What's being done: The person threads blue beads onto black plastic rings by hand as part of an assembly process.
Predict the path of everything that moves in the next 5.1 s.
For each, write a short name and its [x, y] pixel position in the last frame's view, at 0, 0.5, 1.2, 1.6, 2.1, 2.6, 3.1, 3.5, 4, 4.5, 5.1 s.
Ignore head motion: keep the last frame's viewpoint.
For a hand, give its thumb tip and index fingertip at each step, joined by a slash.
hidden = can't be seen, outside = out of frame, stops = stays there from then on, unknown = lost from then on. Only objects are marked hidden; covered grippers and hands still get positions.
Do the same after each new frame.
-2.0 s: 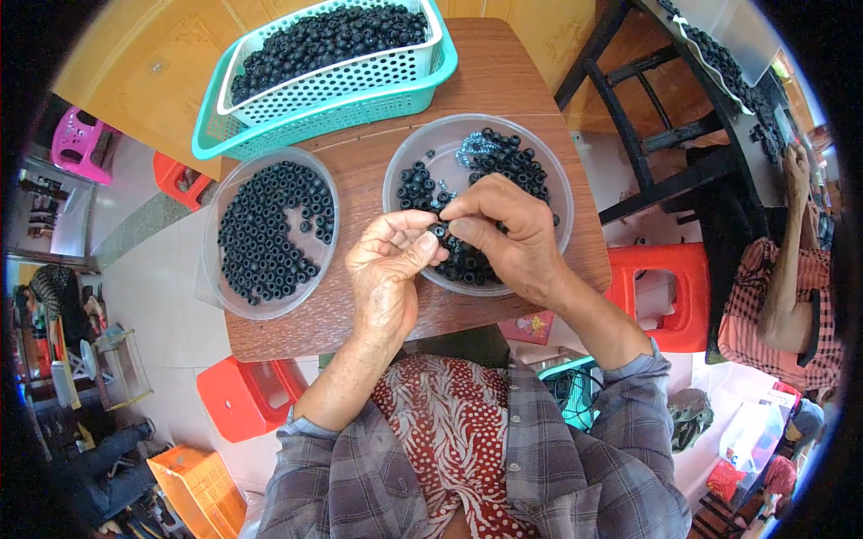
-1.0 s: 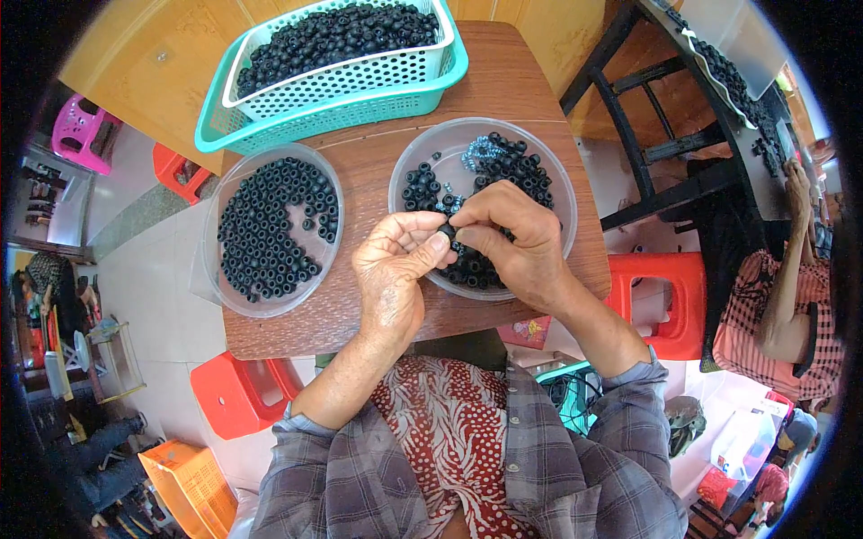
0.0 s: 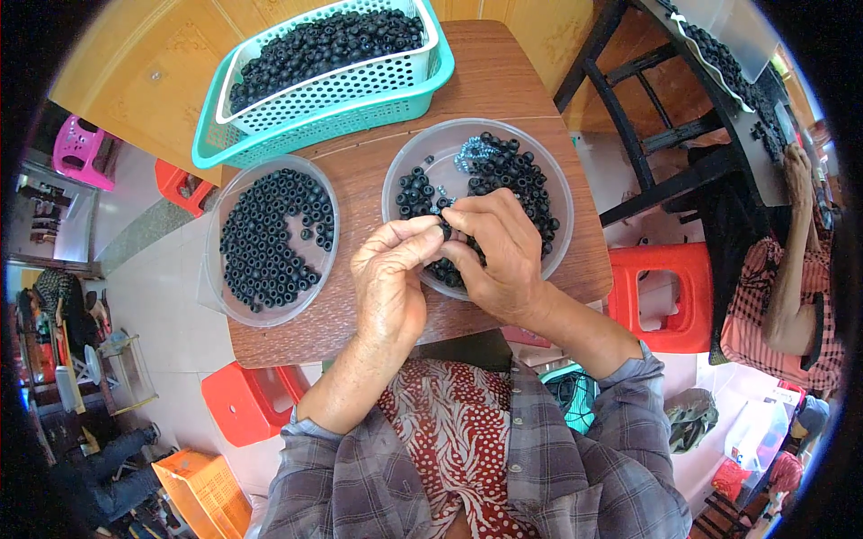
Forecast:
black plastic ring: hidden hidden hidden hidden hidden [417, 209] [423, 219] [432, 240] [416, 230] [412, 235] [409, 237]
left hand: [430, 236]/[429, 224] [435, 238]/[432, 228] [258, 54]/[250, 50] [314, 106]/[308, 83] [357, 198]/[356, 182] [400, 219]/[395, 196] [407, 227]/[411, 211] [416, 239]/[425, 229] [407, 235]/[407, 222] [400, 238]/[401, 228] [396, 239]/[395, 230]
right hand: [450, 243]/[454, 220] [446, 239]/[446, 223] [499, 173]/[495, 163] [439, 167]/[434, 163] [403, 187]/[411, 180] [424, 207]/[419, 206] [429, 220]/[421, 214] [444, 242]/[435, 228] [456, 212]/[456, 200] [452, 172]/[454, 169] [473, 152]/[473, 146]

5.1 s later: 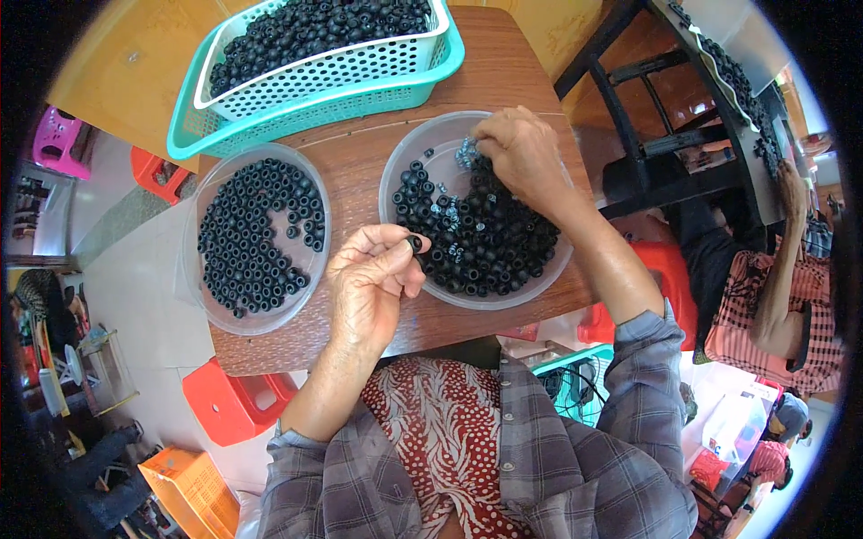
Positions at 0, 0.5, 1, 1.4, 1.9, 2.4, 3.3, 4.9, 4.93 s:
black plastic ring: [414, 244] [416, 247] [418, 246] [420, 246] [434, 235] [432, 238] [423, 232] [450, 249] [450, 249]
right hand: [480, 150]/[480, 143] [472, 156]/[468, 150] [440, 174]/[439, 170] [442, 178]/[449, 176] [457, 232]/[462, 227] [444, 239]/[456, 230] [428, 154]/[442, 150] [468, 244]/[466, 243] [468, 245]/[467, 244]

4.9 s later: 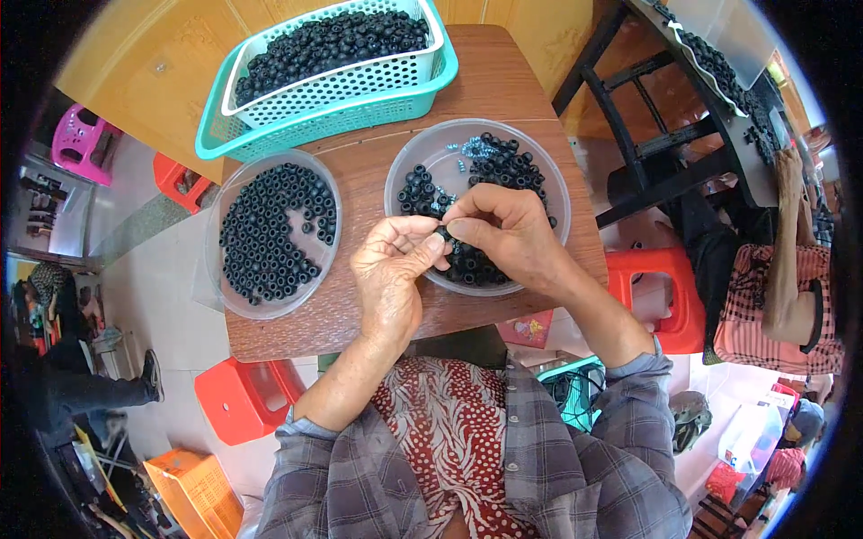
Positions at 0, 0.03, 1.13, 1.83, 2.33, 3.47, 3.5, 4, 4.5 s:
left hand: [437, 238]/[430, 225] [438, 239]/[431, 226] [434, 240]/[427, 227] [429, 242]/[424, 229] [431, 251]/[425, 236] [272, 73]/[269, 72] [258, 66]/[255, 65] [309, 99]/[305, 86] [392, 222]/[390, 212]
right hand: [458, 228]/[457, 228] [458, 228]/[458, 229] [457, 236]/[455, 233] [453, 249]/[455, 220] [452, 256]/[454, 227] [508, 209]/[508, 185] [508, 208]/[508, 188] [491, 189]/[487, 180] [471, 171]/[468, 164]

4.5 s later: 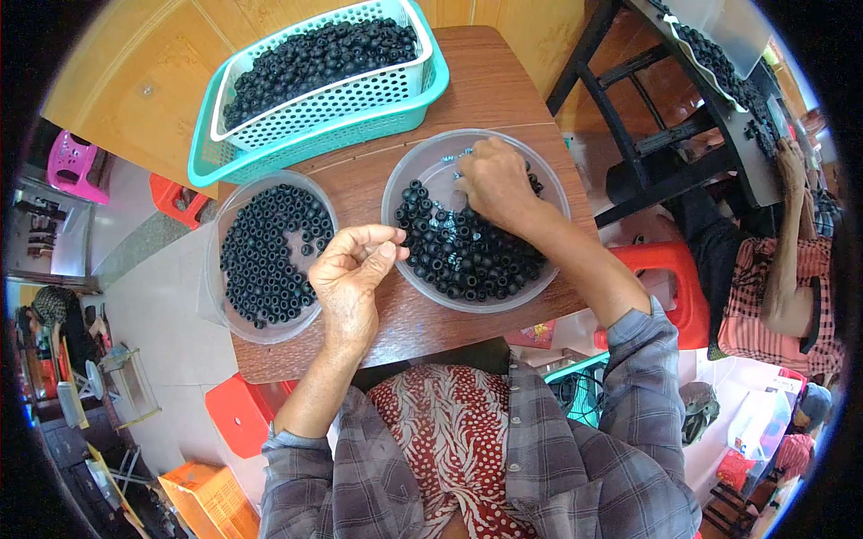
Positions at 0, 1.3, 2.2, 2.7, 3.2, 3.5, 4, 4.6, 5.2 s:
small shiny blue beads: hidden [455, 204] [462, 184] [466, 178] [468, 183] [467, 186] [463, 188] [457, 185] [459, 180]
left hand: [392, 246]/[389, 236] [446, 193]/[445, 184] [455, 180]/[448, 164] [459, 177]/[458, 170] [460, 186]/[463, 166] [461, 192]/[455, 172] [458, 184]/[450, 176] [453, 177]/[451, 172] [457, 186]/[458, 168]
right hand: [470, 183]/[466, 176] [468, 214]/[470, 199] [471, 189]/[468, 188] [477, 182]/[472, 181] [477, 183]/[476, 189] [473, 184]/[471, 191] [472, 185]/[471, 185] [466, 191]/[464, 185] [467, 181]/[465, 178]

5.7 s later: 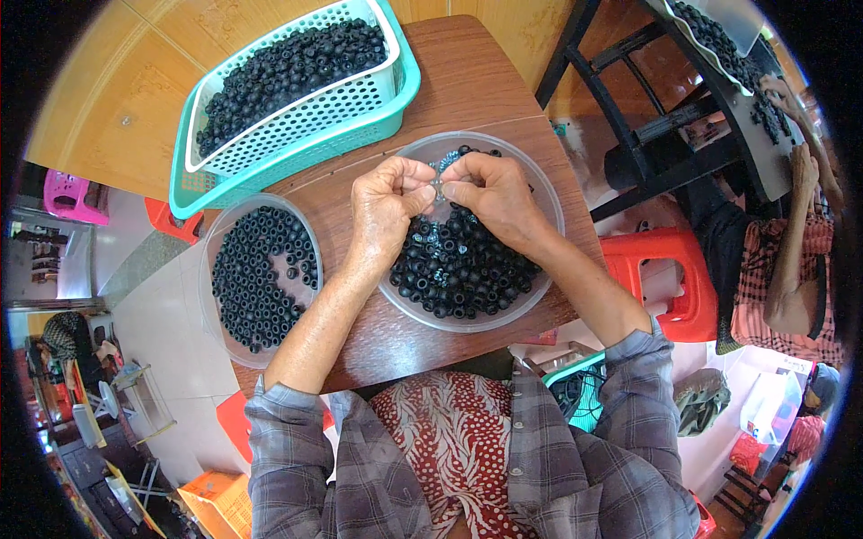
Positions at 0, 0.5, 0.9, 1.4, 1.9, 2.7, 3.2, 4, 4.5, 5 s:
small shiny blue beads: [437, 186] [435, 191] [438, 190] [441, 191] [440, 189] [447, 189] [453, 198] hidden hidden hidden
left hand: [431, 193]/[431, 179] [427, 188]/[427, 179] [431, 189]/[428, 176] [438, 194]/[433, 179] [432, 189]/[433, 178] [382, 214]/[387, 191] [388, 232]/[402, 219] [404, 271]/[397, 243] [394, 253]/[405, 246] [388, 248]/[407, 245]
right hand: [448, 192]/[448, 185] [449, 194]/[448, 188] [450, 195]/[451, 190] [448, 188]/[449, 193] [447, 193]/[447, 193] [458, 195]/[458, 188] [465, 206]/[463, 202] [438, 249]/[435, 234] [432, 245]/[426, 233] [435, 252]/[433, 240]

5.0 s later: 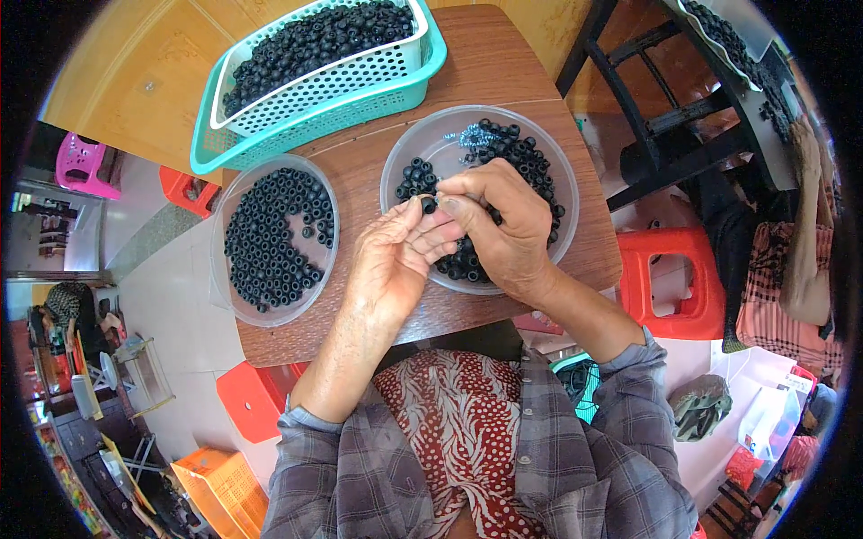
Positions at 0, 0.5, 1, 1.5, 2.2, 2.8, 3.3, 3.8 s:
black plastic ring: [427, 205] [428, 208] [429, 211] [434, 226] [436, 269] [404, 268] [399, 265] [399, 261]
left hand: [407, 203]/[424, 202] [411, 210]/[425, 212] [409, 211]/[419, 206] [425, 236]/[428, 220] [432, 278]/[433, 258] [391, 272]/[401, 259] [389, 270]/[397, 258] [387, 264]/[395, 255]
right hand: [453, 205]/[451, 191] [444, 222]/[438, 211] [447, 221]/[447, 202] [450, 234]/[449, 211] [443, 268]/[442, 265] [427, 188]/[431, 183] stops

